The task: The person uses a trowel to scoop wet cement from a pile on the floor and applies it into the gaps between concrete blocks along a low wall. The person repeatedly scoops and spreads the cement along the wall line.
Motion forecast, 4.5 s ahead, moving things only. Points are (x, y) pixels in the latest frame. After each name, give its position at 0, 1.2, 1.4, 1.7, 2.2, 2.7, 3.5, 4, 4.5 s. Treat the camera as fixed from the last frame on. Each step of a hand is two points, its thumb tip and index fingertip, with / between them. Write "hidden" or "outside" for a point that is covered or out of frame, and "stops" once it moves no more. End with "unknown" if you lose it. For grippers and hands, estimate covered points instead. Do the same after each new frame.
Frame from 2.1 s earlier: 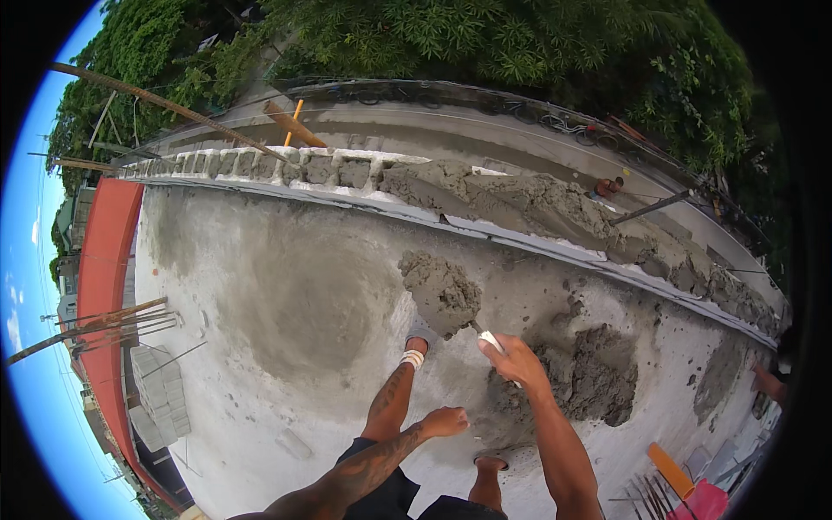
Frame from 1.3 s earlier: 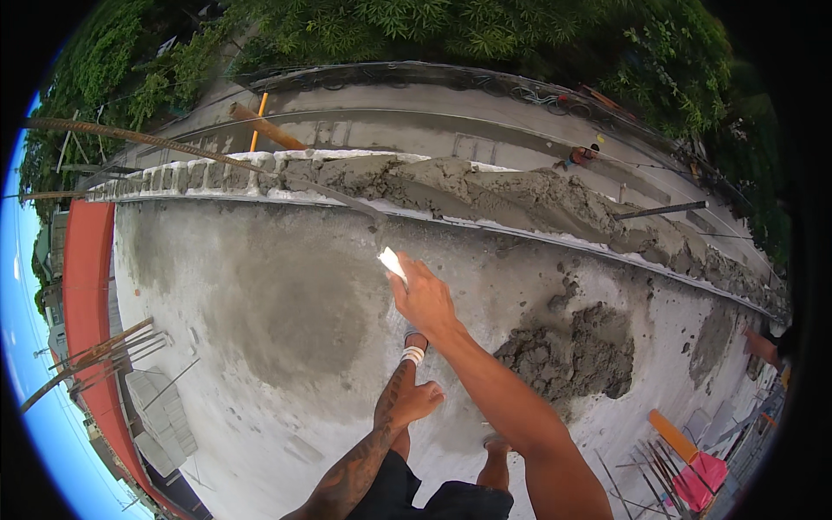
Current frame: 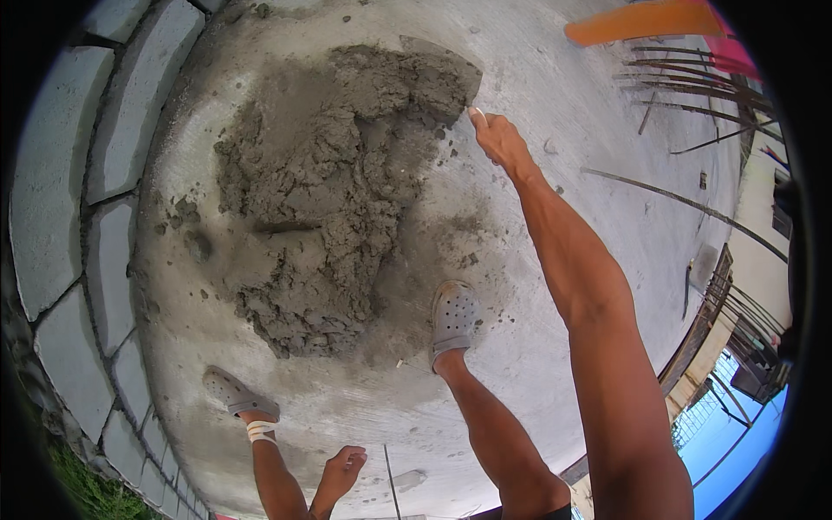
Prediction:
metal trowel with white handle: (455, 86) (422, 133) (413, 152) (349, 281) (110, 457) (113, 470) (128, 473) (502, 322) (563, 262)
left hand: (366, 459)/(362, 452) (358, 458)/(355, 451) (362, 469)/(358, 459) (342, 486)/(339, 473) (252, 515)/(255, 507) outside/(243, 518) outside/(225, 514) (323, 514)/(321, 504) (334, 494)/(329, 487)
right hand: (477, 115)/(486, 144) (444, 162)/(442, 193) (448, 181)/(447, 218) (399, 310)/(432, 335) (101, 465)/(109, 457) (110, 470)/(103, 460) (153, 501)/(158, 488) (479, 381)/(476, 390) (556, 337)/(564, 330)

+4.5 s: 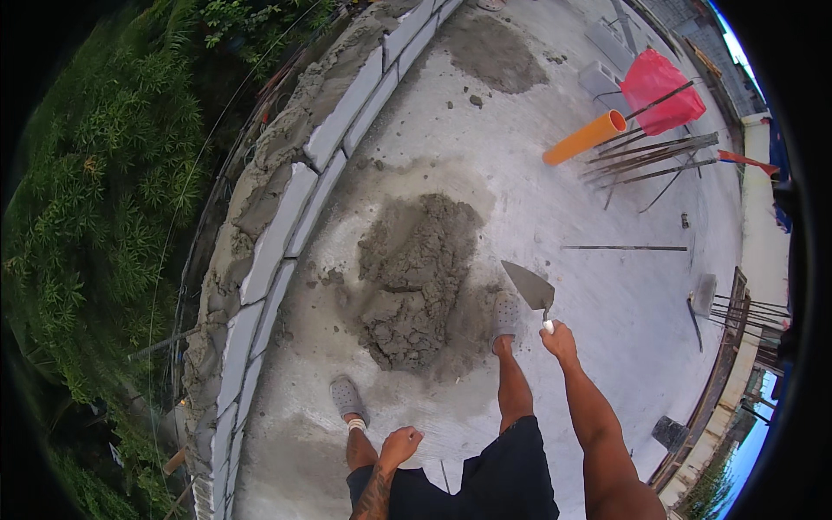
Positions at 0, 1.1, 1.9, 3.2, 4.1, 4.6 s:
metal trowel with white handle: (537, 294) (436, 245) (455, 237) (283, 477) (207, 461) (212, 464)
left hand: (424, 434)/(418, 436) (500, 381)/(501, 381) (486, 391)/(486, 390) outside/(406, 517) outside outside
right hand: (539, 330)/(546, 329) (459, 255)/(465, 251) (477, 238)/(487, 244) (289, 475)/(280, 462) (197, 456)/(202, 453) (206, 466)/(205, 451)

